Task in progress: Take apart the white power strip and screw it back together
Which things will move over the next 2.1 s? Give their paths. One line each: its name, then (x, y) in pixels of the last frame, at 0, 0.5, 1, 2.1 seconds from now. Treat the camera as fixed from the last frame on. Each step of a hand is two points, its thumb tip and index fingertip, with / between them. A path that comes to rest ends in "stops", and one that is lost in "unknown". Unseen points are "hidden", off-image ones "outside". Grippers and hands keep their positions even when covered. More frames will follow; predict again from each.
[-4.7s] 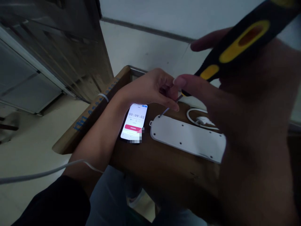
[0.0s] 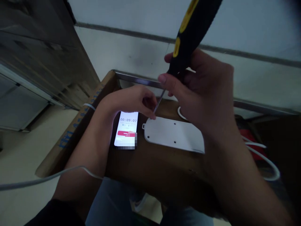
black and yellow screwdriver: (183, 49) (200, 53) (187, 57) (199, 57)
right hand: (161, 79)/(167, 67) (169, 74)/(167, 63) (162, 87)/(172, 53) (169, 93)/(172, 60)

